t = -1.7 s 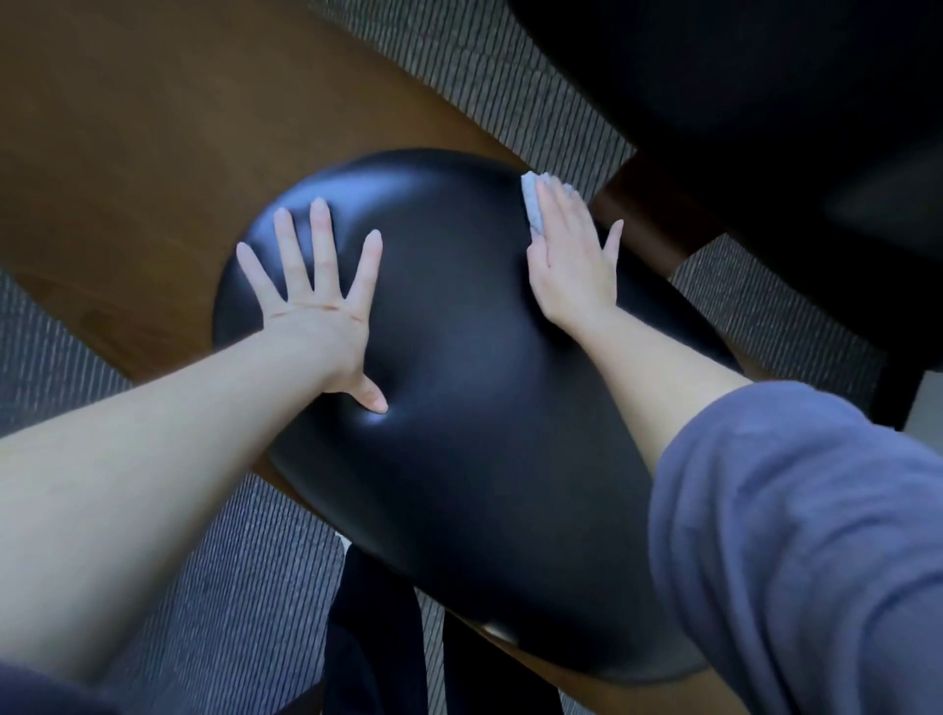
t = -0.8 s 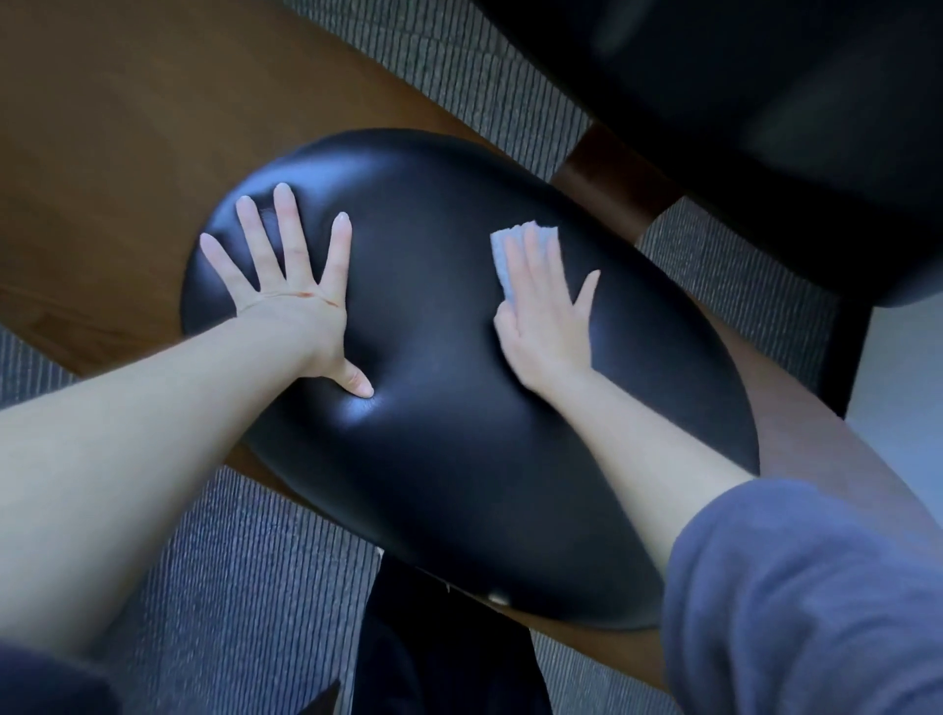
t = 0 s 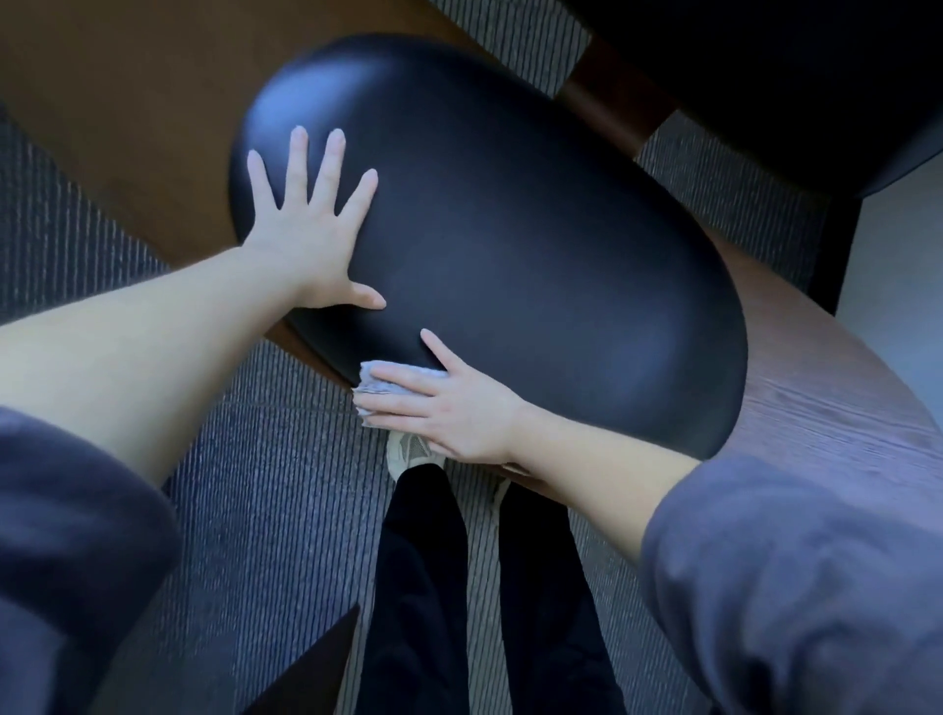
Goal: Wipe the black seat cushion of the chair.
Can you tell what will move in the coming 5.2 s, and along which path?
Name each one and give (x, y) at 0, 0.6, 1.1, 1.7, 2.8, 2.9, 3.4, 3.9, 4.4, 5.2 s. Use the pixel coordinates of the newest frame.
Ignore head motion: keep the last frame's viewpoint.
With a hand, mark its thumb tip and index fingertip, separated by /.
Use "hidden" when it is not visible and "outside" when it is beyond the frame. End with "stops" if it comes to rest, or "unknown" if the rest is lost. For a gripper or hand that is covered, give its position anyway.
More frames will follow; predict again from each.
small grey cleaning cloth: (398, 392) (478, 375) (578, 164) (601, 142) (538, 363) (528, 380) (486, 438) (530, 360) (639, 192) (699, 232)
left hand: (389, 301)/(367, 170) (446, 322)/(420, 193) (496, 310)/(489, 161) (501, 308)/(489, 156) (496, 320)/(474, 224) (491, 319)/(471, 232) (478, 323)/(468, 247) (484, 321)/(473, 237) (555, 288)/(520, 195) (560, 287)/(521, 196)
right hand: (429, 428)/(380, 406) (512, 408)/(466, 373) (572, 196)/(573, 140) (597, 164)/(605, 126) (544, 415)/(517, 355) (536, 432)/(506, 374) (513, 468)/(467, 450) (546, 397)/(511, 356) (628, 217)/(633, 169) (693, 250)/(707, 213)

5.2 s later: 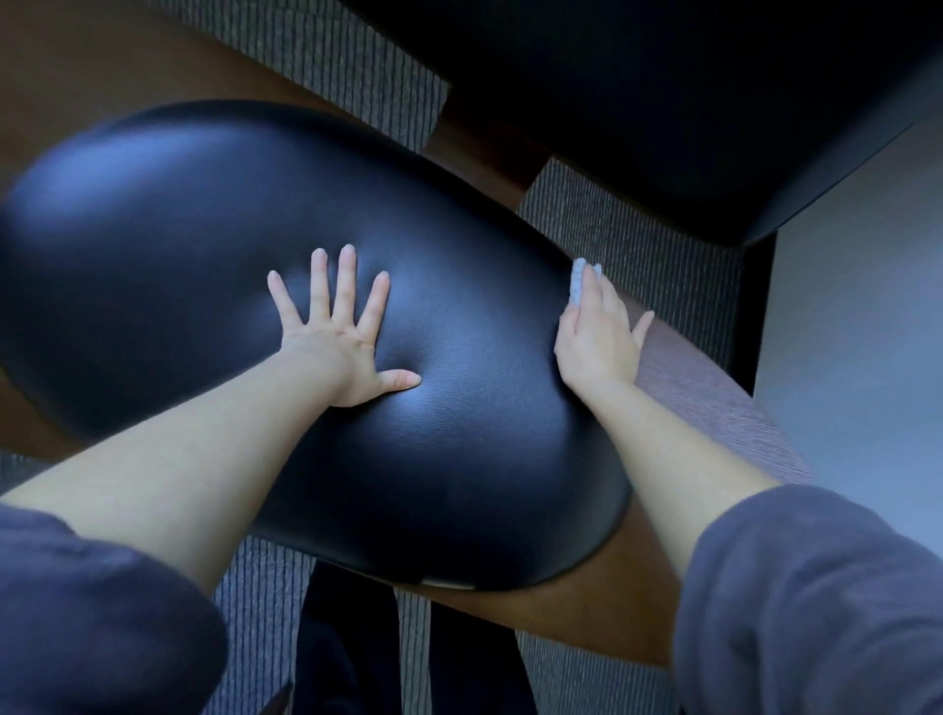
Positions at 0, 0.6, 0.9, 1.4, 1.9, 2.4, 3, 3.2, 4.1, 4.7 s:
small grey cleaning cloth: (585, 286) (513, 250) (553, 286) (622, 419) (609, 366) (508, 350) (626, 464) (605, 502) (543, 478) (536, 541)
left hand: (426, 366)/(376, 267) (423, 368)/(375, 268) (410, 369)/(372, 273) (334, 418)/(322, 319) (325, 432)/(319, 324) (328, 434)/(322, 328) (329, 434)/(320, 329) (326, 436)/(321, 325) (341, 450)/(320, 351) (333, 457)/(324, 357)
right hand: (578, 307)/(592, 264) (487, 280)/(498, 224) (533, 315)/(546, 259) (599, 450)/(641, 401) (571, 380)/(614, 337) (492, 385)/(492, 317) (602, 496)/(646, 446) (567, 535)/(620, 483) (514, 520)/(544, 451) (480, 567)/(552, 532)

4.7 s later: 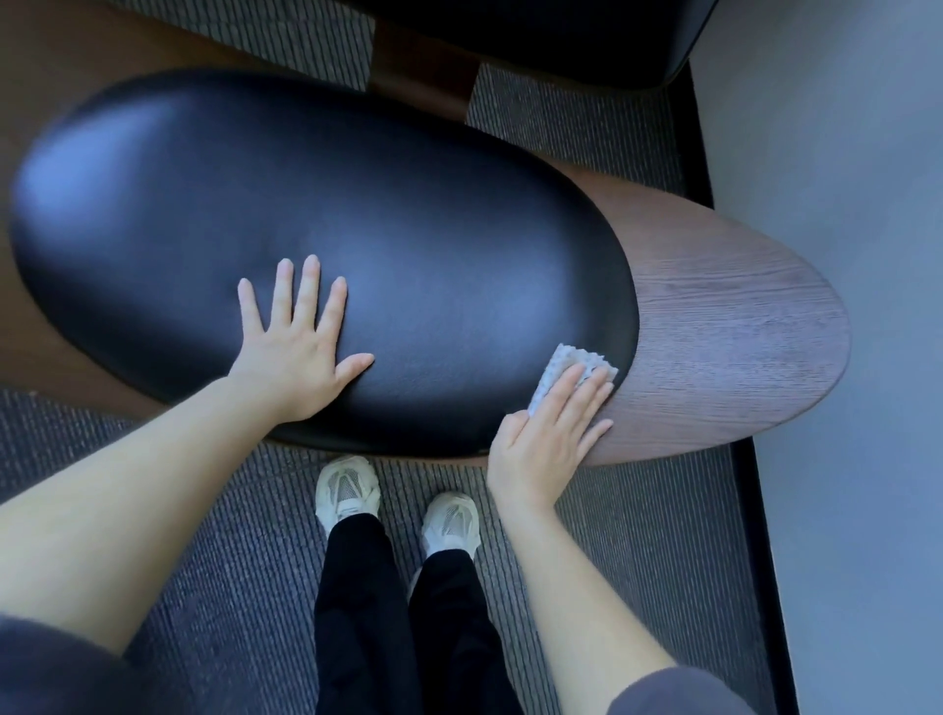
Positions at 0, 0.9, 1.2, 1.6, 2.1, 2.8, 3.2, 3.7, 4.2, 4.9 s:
small grey cleaning cloth: (570, 380) (442, 347) (385, 285) (527, 190) (393, 97) (456, 120) (322, 90) (422, 128) (418, 195) (336, 299)
left hand: (372, 349)/(335, 275) (300, 361)/(284, 290) (264, 307)/(258, 226) (240, 176)/(235, 123) (210, 151)/(208, 102) (207, 147)/(208, 100) (208, 148)/(206, 98) (160, 145)/(141, 85) (129, 180)/(88, 114) (154, 262)/(122, 184)
right hand: (529, 418)/(582, 371) (439, 398)/(440, 329) (382, 331)/(383, 262) (500, 221)/(537, 176) (389, 106)/(392, 90) (457, 121)/(467, 125) (332, 126)/(317, 66) (399, 163)/(415, 109) (414, 244)/(403, 166) (344, 356)/(326, 280)

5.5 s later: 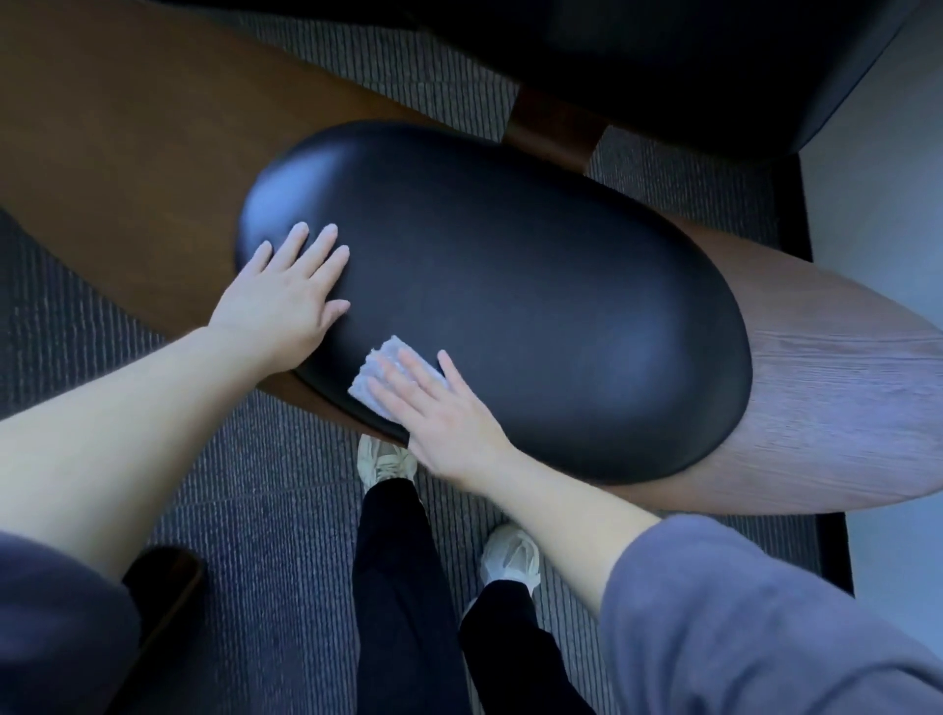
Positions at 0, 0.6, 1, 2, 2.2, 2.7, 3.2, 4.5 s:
small grey cleaning cloth: (393, 377) (632, 479) (781, 337) (664, 205) (743, 239) (806, 427) (669, 506) (813, 408)
left hand: (342, 300)/(337, 242) (468, 386)/(445, 332) (620, 391)/(603, 334) (627, 332)/(621, 231) (630, 330)/(618, 235) (619, 459)/(585, 374) (515, 462)/(547, 393) (674, 460)/(676, 384)
right hand: (422, 431)/(388, 386) (670, 496)/(628, 498) (801, 369)/(758, 314) (700, 226)/(653, 198) (735, 265)/(702, 243) (776, 479)/(747, 418) (645, 557)/(626, 492) (782, 440)/(765, 384)

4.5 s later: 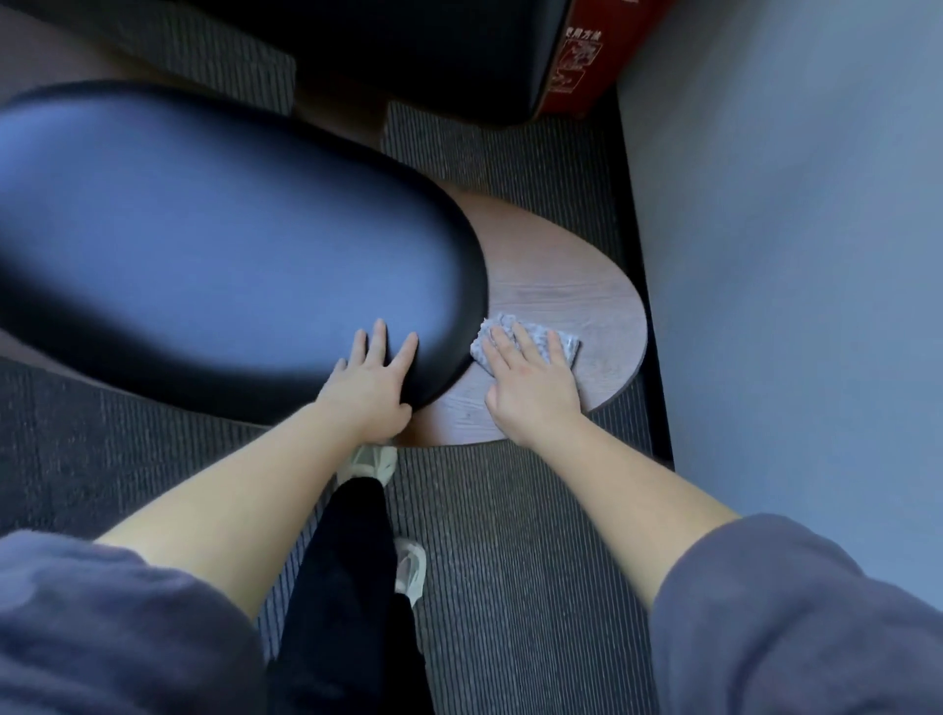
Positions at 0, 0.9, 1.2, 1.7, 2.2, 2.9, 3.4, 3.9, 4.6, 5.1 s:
small grey cleaning cloth: (523, 345) (448, 187) (459, 186) (587, 235) (649, 336) (529, 434) (399, 448) (269, 462) (449, 419) (553, 368)
left hand: (403, 398)/(410, 330) (463, 291)/(434, 201) (463, 291)/(435, 200) (456, 308)/(416, 245) (436, 383)/(411, 319) (377, 387)/(399, 327) (290, 369)/(327, 330) (271, 367)/(308, 324) (319, 394)/(320, 326) (382, 381)/(370, 316)
right hand: (494, 374)/(488, 327) (464, 208)/(442, 173) (481, 204)/(453, 172) (581, 207)/(563, 247) (638, 347)/(633, 328) (532, 424)/(530, 418) unknown

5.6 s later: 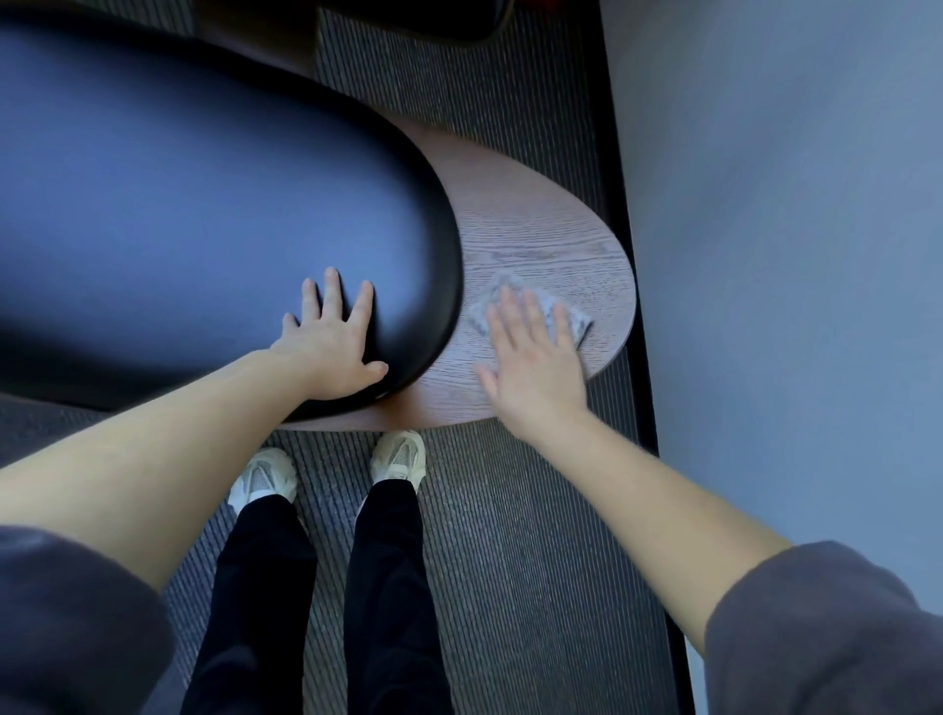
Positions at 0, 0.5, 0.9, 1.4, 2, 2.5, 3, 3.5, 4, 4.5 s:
small grey cleaning cloth: (528, 314) (589, 258) (568, 248) (501, 220) (437, 132) (503, 219) (521, 224) (524, 312) (550, 324) (574, 296)
left hand: (384, 362)/(364, 281) (397, 354)/(367, 273) (411, 321)/(371, 251) (423, 291)/(375, 176) (422, 289)/(368, 171) (419, 289)/(364, 182) (416, 281)/(369, 197) (415, 324)/(378, 236) (426, 367)/(391, 271) (423, 367)/(389, 269)
right hand: (477, 358)/(495, 295) (536, 300)/(561, 240) (531, 287)/(539, 233) (483, 261)/(468, 213) (438, 154)/(415, 124) (488, 263)/(470, 215) (497, 270)/(486, 219) (506, 362)/(499, 328) (529, 372)/(528, 334) (546, 342)/(549, 304)

